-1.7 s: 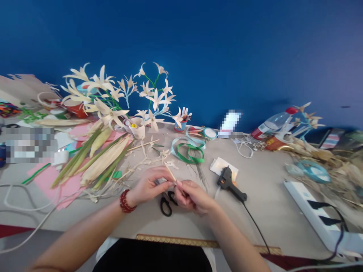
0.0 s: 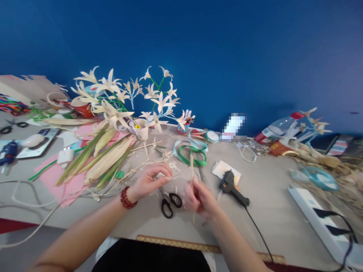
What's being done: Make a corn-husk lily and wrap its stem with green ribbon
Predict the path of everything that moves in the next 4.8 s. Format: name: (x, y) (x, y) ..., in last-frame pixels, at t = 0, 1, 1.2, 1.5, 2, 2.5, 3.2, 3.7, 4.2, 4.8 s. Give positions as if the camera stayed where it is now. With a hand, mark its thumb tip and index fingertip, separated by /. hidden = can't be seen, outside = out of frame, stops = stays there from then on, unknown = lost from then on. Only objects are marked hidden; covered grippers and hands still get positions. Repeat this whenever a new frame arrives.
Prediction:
thin wooden stick: (193, 187) (212, 204) (194, 179) (197, 178) (183, 187) (184, 193) (196, 184) (197, 194) stops
small corn-husk petal: (175, 178) (174, 173) (174, 172) (174, 170) (179, 177) (178, 185) (175, 173) (178, 177) (176, 168) hidden
left hand: (170, 178)/(169, 181) (170, 176)/(169, 179) (171, 175)/(167, 177) (169, 175)/(168, 175) (175, 180)/(173, 184) (174, 186)/(175, 189) (170, 177)/(168, 179) (176, 182)/(174, 184) (152, 156)/(153, 163) (149, 155)/(151, 162)
right hand: (195, 181)/(195, 204) (194, 188)/(197, 213) (194, 171)/(188, 186) (192, 173)/(192, 182) (176, 181)/(178, 194) (177, 183)/(186, 204) (191, 176)/(193, 185) (181, 176)/(184, 180) (177, 167)/(182, 170) (178, 182)/(179, 188)

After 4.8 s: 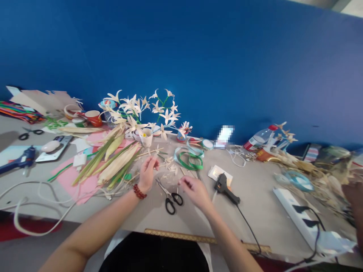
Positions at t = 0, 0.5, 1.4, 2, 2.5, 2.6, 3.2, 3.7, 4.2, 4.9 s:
black-handled scissors: (170, 197) (170, 197) (170, 197) (170, 197) (170, 197) (170, 197) (170, 197) (170, 197) (173, 200) (184, 194)
pale corn-husk strip: hidden hidden hidden hidden hidden hidden (165, 183) (163, 182) (159, 180) (157, 171)
left hand: (156, 158)/(157, 165) (149, 146)/(149, 150) (142, 171)/(143, 174) (147, 154)/(151, 155) (141, 160)/(146, 159) (148, 166)/(152, 166) (165, 176)/(162, 173) (165, 187)/(164, 191) (163, 187)/(161, 192) (161, 177)/(159, 180)
right hand: (180, 182)/(180, 187) (172, 201)/(171, 202) (174, 201)/(174, 205) (173, 200)/(174, 205) (175, 199)/(174, 204) (176, 198)/(175, 203) (165, 191)/(168, 196) (169, 193)/(170, 199) (173, 200)/(176, 202) (186, 197)/(187, 199)

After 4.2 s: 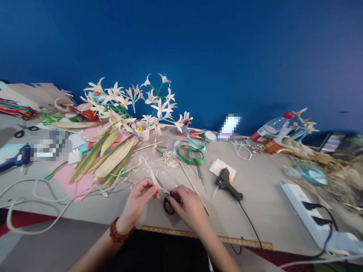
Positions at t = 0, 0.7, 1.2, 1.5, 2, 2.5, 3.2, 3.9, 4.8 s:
black-handled scissors: (169, 198) (181, 191) (173, 196) (172, 196) (171, 196) (171, 197) (169, 197) stops
pale corn-husk strip: (154, 178) (151, 169) (158, 170) (157, 169) (156, 169) (155, 170) (154, 170) (155, 171) (153, 175)
left hand: (158, 185)/(156, 191) (155, 175)/(153, 178) (164, 177)/(162, 180) (164, 178)/(162, 182) (161, 178)/(159, 183) (160, 179)/(161, 183) (162, 180)/(160, 185) (162, 185)/(159, 189) (158, 189)/(157, 192)
right hand: (170, 198)/(173, 199) (183, 195)/(185, 196) (170, 205)/(175, 201) (170, 204)/(175, 201) (169, 203)/(175, 203) stops

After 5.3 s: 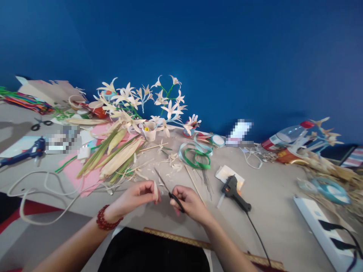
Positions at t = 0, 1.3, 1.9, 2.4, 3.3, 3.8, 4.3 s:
black-handled scissors: (171, 194) (194, 180) (181, 198) (179, 199) (179, 199) (180, 200) (183, 206)
pale corn-husk strip: (155, 190) (176, 182) (172, 177) (171, 178) (170, 180) (169, 184) (166, 191)
left hand: (158, 195)/(156, 200) (175, 181)/(175, 180) (173, 178)/(170, 183) (172, 179)/(169, 183) (171, 179)/(167, 183) (170, 181)/(165, 185) (168, 191)/(166, 194)
right hand: (168, 200)/(176, 201) (182, 188)/(190, 184) (179, 206)/(182, 201) (178, 207)/(181, 203) (177, 207)/(182, 205) (177, 209)/(183, 208) (187, 217)/(189, 211)

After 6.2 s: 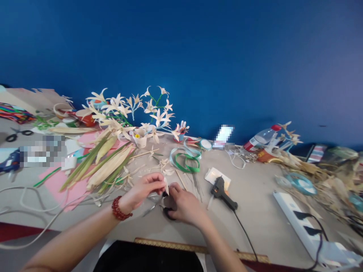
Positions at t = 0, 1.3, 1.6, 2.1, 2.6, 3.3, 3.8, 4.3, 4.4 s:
thin wooden stick: (187, 191) (191, 193) (191, 195) (177, 195) (175, 193) (175, 196) (177, 195) (180, 194) (193, 191)
pale corn-husk strip: (166, 186) (174, 186) (173, 189) (177, 191) (176, 187) (170, 194) (174, 187) (173, 194) (170, 187)
left hand: (166, 184)/(163, 186) (169, 185)/(167, 189) (167, 188)/(166, 194) (170, 189)/(170, 195) (167, 191)/(169, 194) (169, 192)/(168, 195) (167, 188)/(165, 190) (167, 192)/(166, 195) (165, 188)/(163, 191)
right hand: (169, 214)/(166, 195) (195, 195)/(194, 196) (194, 196)/(194, 197) (176, 195)/(177, 199) (173, 189)/(172, 201) (171, 191)/(174, 205) (174, 188)/(172, 199) (182, 189)/(186, 210) (191, 185)/(192, 207)

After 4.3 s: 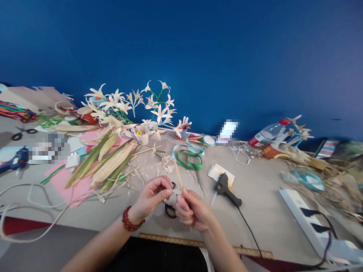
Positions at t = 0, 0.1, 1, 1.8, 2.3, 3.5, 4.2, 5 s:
thin wooden stick: (183, 193) (197, 190) (175, 196) (174, 193) (182, 194) (204, 178) (186, 182) (179, 190)
pale corn-husk strip: (176, 192) (173, 184) (171, 189) (171, 187) (173, 184) (171, 186) (172, 183) (173, 187)
left hand: (170, 190)/(168, 192) (167, 186)/(166, 189) (169, 189)/(168, 191) (168, 188)/(167, 190) (166, 185)/(164, 187) (166, 185)/(163, 187) (171, 187)/(172, 185) (170, 189)/(172, 191)
right hand: (185, 187)/(189, 208) (194, 183)/(195, 205) (172, 187)/(176, 207) (170, 187)/(175, 207) (182, 185)/(182, 201) (197, 183)/(195, 193) (176, 185)/(175, 189) (174, 186)/(175, 200)

